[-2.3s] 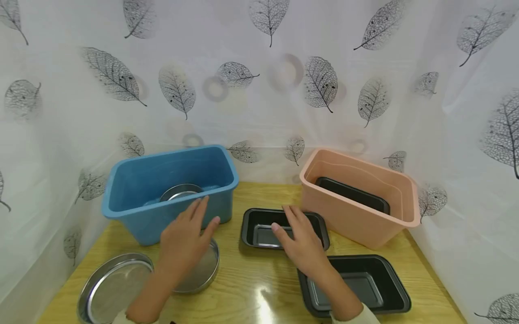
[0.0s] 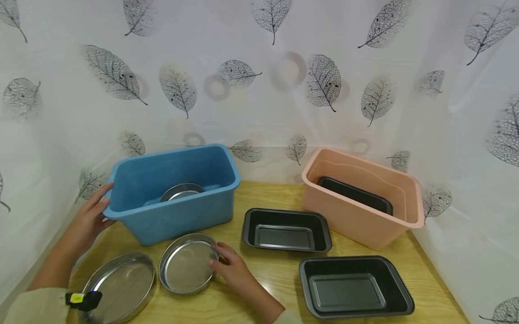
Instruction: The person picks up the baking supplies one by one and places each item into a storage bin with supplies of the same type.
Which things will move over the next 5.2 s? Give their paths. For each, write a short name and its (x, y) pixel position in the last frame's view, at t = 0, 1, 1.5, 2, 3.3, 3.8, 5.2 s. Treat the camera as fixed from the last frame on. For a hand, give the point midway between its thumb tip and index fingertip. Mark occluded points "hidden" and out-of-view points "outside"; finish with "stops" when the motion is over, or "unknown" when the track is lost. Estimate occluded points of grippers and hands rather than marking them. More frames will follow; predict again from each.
round steel pan: (189, 264) (194, 262) (197, 255) (194, 239) (193, 176) (187, 168) (190, 181)
right hand: (209, 253) (215, 251) (220, 245) (222, 229) (216, 164) (205, 156) (192, 170)

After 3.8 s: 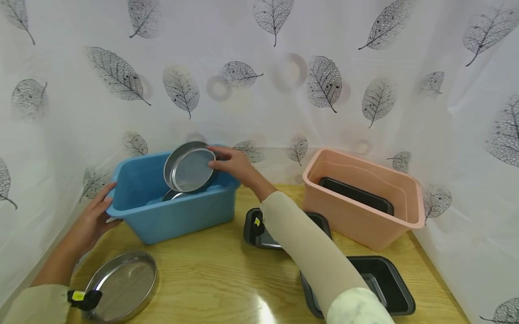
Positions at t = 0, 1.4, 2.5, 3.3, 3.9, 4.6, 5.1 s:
round steel pan: (190, 167) (191, 180) (182, 190) stops
right hand: (207, 155) (194, 170) (195, 160) (194, 198) (173, 243) (151, 261) (146, 269)

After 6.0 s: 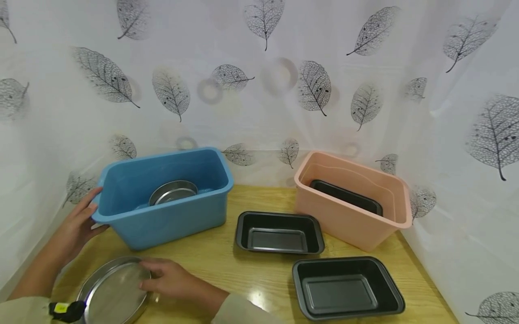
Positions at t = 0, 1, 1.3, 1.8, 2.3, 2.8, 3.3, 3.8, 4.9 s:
round steel pan: (114, 292) (123, 292) (125, 288) (133, 270) (138, 252) (150, 222) (172, 183) (179, 168) (176, 176)
right hand: (137, 272) (144, 271) (148, 267) (161, 246) (169, 230) (182, 204) (198, 171) (201, 156) (187, 162)

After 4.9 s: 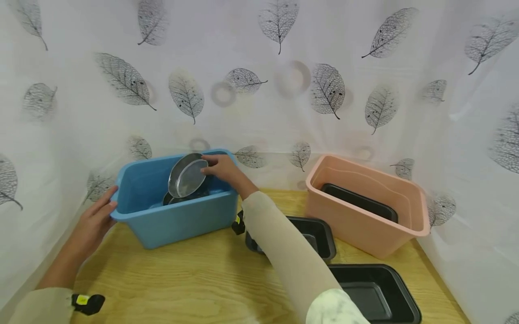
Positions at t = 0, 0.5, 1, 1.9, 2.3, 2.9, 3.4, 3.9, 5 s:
round steel pan: (189, 176) (197, 181) (185, 192) stops
left hand: (115, 195) (115, 195) (115, 195) (114, 195) (115, 194) (115, 194) (115, 194) (115, 194) (140, 193)
right hand: (200, 163) (200, 169) (201, 168) (205, 166) (223, 160) (261, 168) (304, 173) (354, 183) (427, 207)

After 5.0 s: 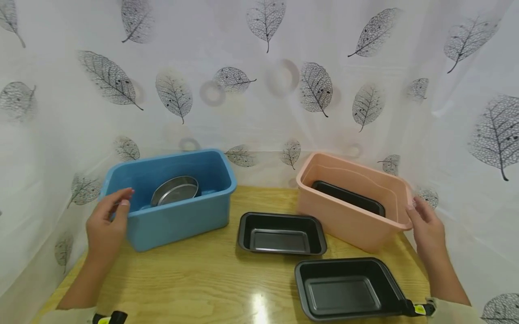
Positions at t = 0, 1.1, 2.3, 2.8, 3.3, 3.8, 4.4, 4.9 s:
left hand: (127, 195) (228, 223) (245, 220) stops

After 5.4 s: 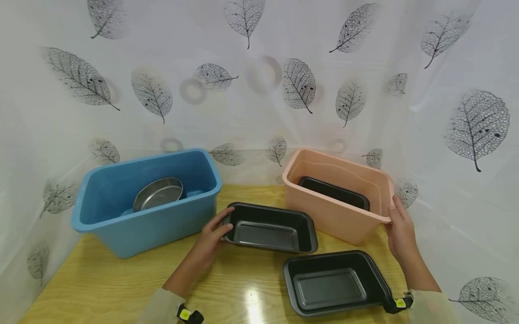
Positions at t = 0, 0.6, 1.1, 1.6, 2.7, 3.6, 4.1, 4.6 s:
black loaf pan: (269, 229) (280, 221) (303, 201) (318, 182) (336, 182) (334, 183) (334, 185) (335, 194)
left hand: (231, 216) (236, 205) (257, 182) (276, 162) (317, 156) (324, 158) stops

